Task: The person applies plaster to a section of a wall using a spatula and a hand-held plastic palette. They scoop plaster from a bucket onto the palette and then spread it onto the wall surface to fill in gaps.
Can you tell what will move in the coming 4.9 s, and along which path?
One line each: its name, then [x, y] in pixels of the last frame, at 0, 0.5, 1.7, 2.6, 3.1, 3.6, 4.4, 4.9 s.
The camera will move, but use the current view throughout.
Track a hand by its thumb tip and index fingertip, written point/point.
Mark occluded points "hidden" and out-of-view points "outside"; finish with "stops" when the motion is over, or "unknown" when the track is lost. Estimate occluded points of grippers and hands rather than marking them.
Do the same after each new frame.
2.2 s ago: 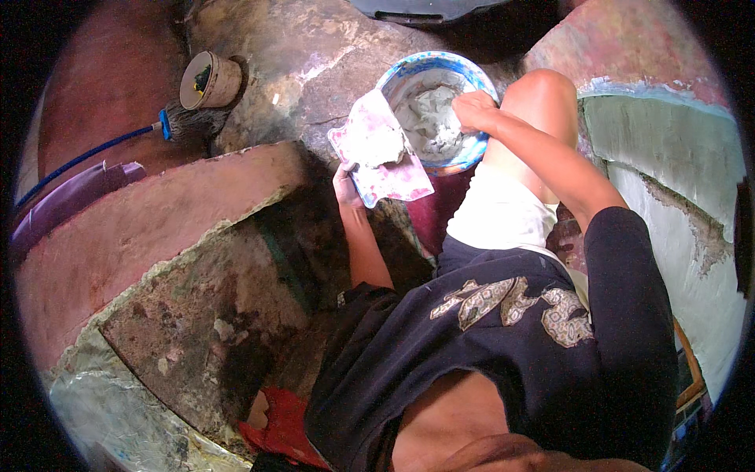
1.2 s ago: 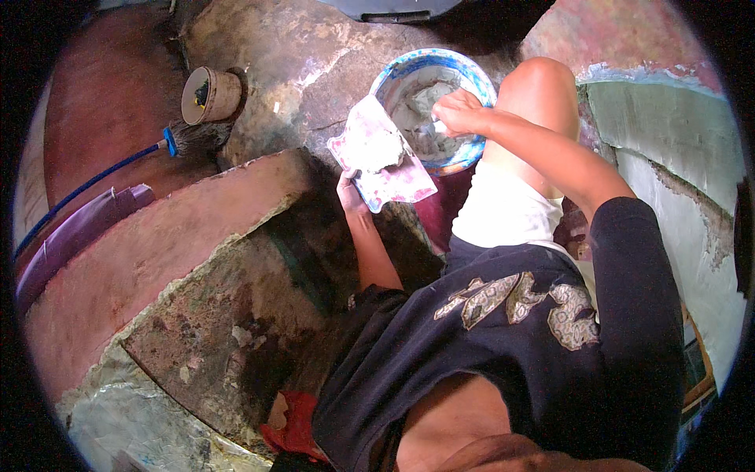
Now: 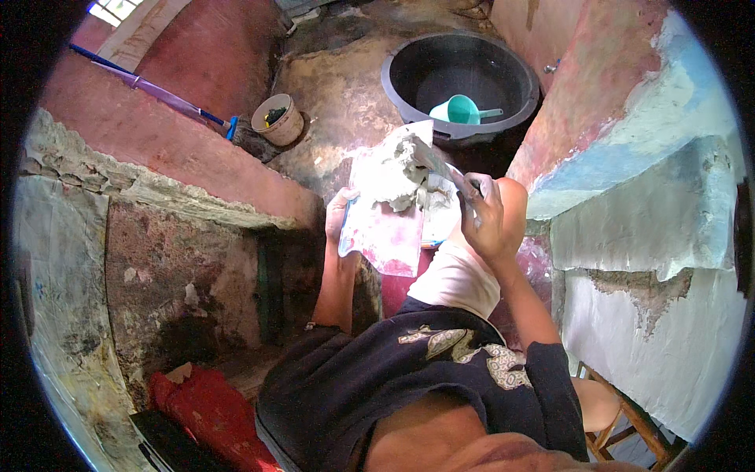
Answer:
pink and blue plastic palette: [387, 203] [384, 197] [365, 192] [345, 189] [370, 214] [387, 222] [379, 218] [471, 244]
teal-handled metal spatula: [448, 175] [439, 181] [458, 210] [443, 197] [447, 209] [448, 198] [449, 179] [449, 179]
left hand: [353, 189]/[371, 186] [344, 191]/[361, 183] [331, 190]/[346, 182] [312, 192]/[325, 181] [333, 212]/[348, 201] [348, 216]/[367, 206] [337, 213]/[355, 208] [431, 205]/[450, 201]
right hand: [463, 197]/[454, 174] [457, 208]/[450, 186] [477, 223]/[471, 214] [465, 219]/[459, 203] [458, 210]/[456, 205] [451, 203]/[451, 200] [471, 197]/[470, 194] [547, 236]/[538, 228]

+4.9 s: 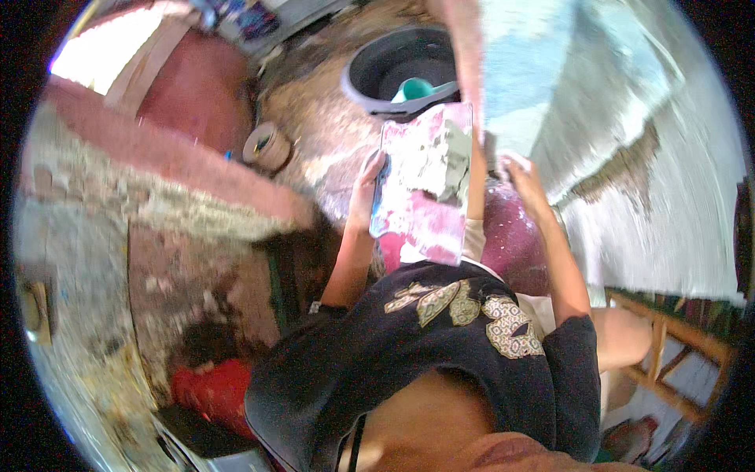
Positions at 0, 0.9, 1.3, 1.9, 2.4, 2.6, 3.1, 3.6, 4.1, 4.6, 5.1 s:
pink and blue plastic palette: [425, 183] [376, 171] [347, 199] [363, 196] [401, 177] [453, 189] [507, 203] [528, 197] [527, 210] [526, 217] [517, 211]
teal-handled metal spatula: [415, 152] [415, 152] [412, 152] [415, 167] [473, 127] [554, 143] [600, 211] [595, 221] [591, 221] [583, 245] [597, 228]
left hand: [377, 160]/[395, 154] [338, 164]/[352, 154] [312, 200]/[323, 187] [332, 196]/[342, 186] [367, 158]/[383, 154] [420, 145]/[437, 144] [488, 160]/[505, 168] [507, 160]/[526, 168] [511, 171]/[529, 181] [509, 184]/[529, 194] [488, 183]/[504, 184]
right hand: [504, 161]/[495, 159] [480, 164]/[478, 170] [425, 166]/[425, 165] [426, 160]/[425, 156] [518, 142]/[510, 122] [587, 164]/[587, 143] [614, 241]/[622, 225] [605, 248]/[612, 239] [603, 253]/[613, 243] [587, 273]/[591, 264] [597, 242]/[602, 248]

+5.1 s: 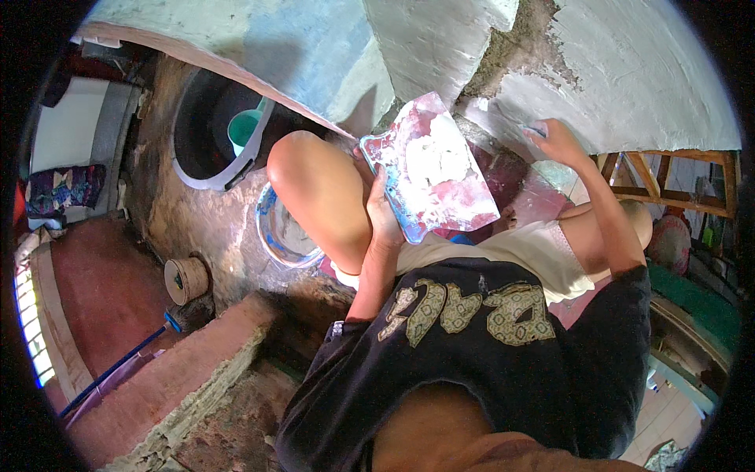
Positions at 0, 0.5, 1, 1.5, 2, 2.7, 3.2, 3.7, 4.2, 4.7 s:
teal-handled metal spatula: [519, 120] [499, 119] [488, 111] [482, 102] [483, 94] [497, 86] [481, 104] [483, 96] [486, 93] [498, 101]
left hand: [379, 169]/[395, 152] [379, 172]/[394, 156] [383, 169]/[402, 155] [382, 173]/[389, 154] [380, 174]/[379, 155] [379, 173]/[382, 157] [377, 172]/[394, 156] [384, 175]/[387, 155] [379, 172]/[390, 156] [381, 171]/[401, 154]
right hand: [528, 133]/[534, 132] [509, 122]/[516, 126] [500, 118]/[503, 118] [501, 107]/[505, 107] [508, 96]/[509, 100] [521, 95]/[524, 98] [502, 118]/[504, 115] [501, 106]/[503, 101] [505, 99]/[507, 93] [522, 109]/[523, 108]

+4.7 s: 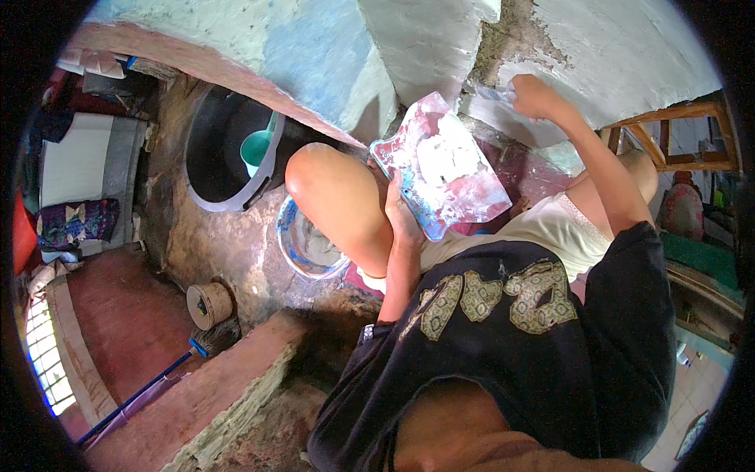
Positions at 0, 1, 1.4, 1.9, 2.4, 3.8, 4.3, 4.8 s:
teal-handled metal spatula: [498, 94] [495, 97] [498, 99] [498, 98] [496, 104] [497, 110] [501, 114] [546, 109]
right hand: [521, 98]/[522, 98] [517, 99]/[518, 97] [519, 106]/[522, 108] [515, 104]/[517, 107] [518, 112]/[517, 116] [511, 114]/[516, 122] [521, 119]/[524, 114] [582, 133]/[577, 110]

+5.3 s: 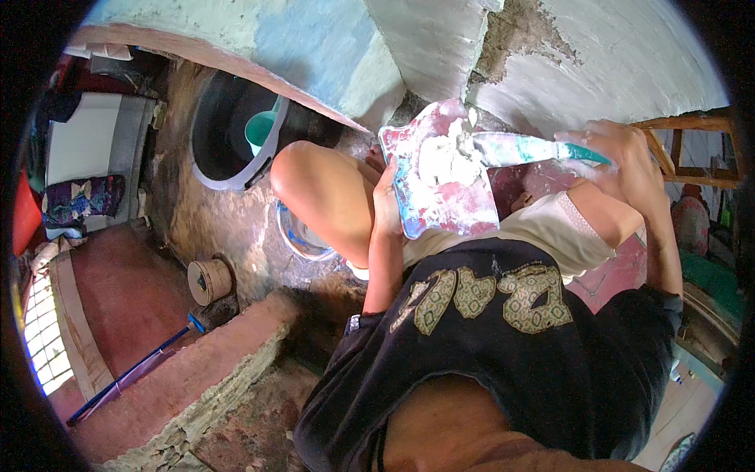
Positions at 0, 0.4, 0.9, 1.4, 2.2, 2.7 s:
teal-handled metal spatula: [537, 150] [512, 158] [496, 169] [509, 168] [519, 121] [510, 102]
right hand: [582, 163]/[572, 136] [556, 170]/[542, 148] [532, 176]/[523, 160] [536, 188]/[528, 166] [539, 134]/[539, 129] [520, 112]/[526, 113]

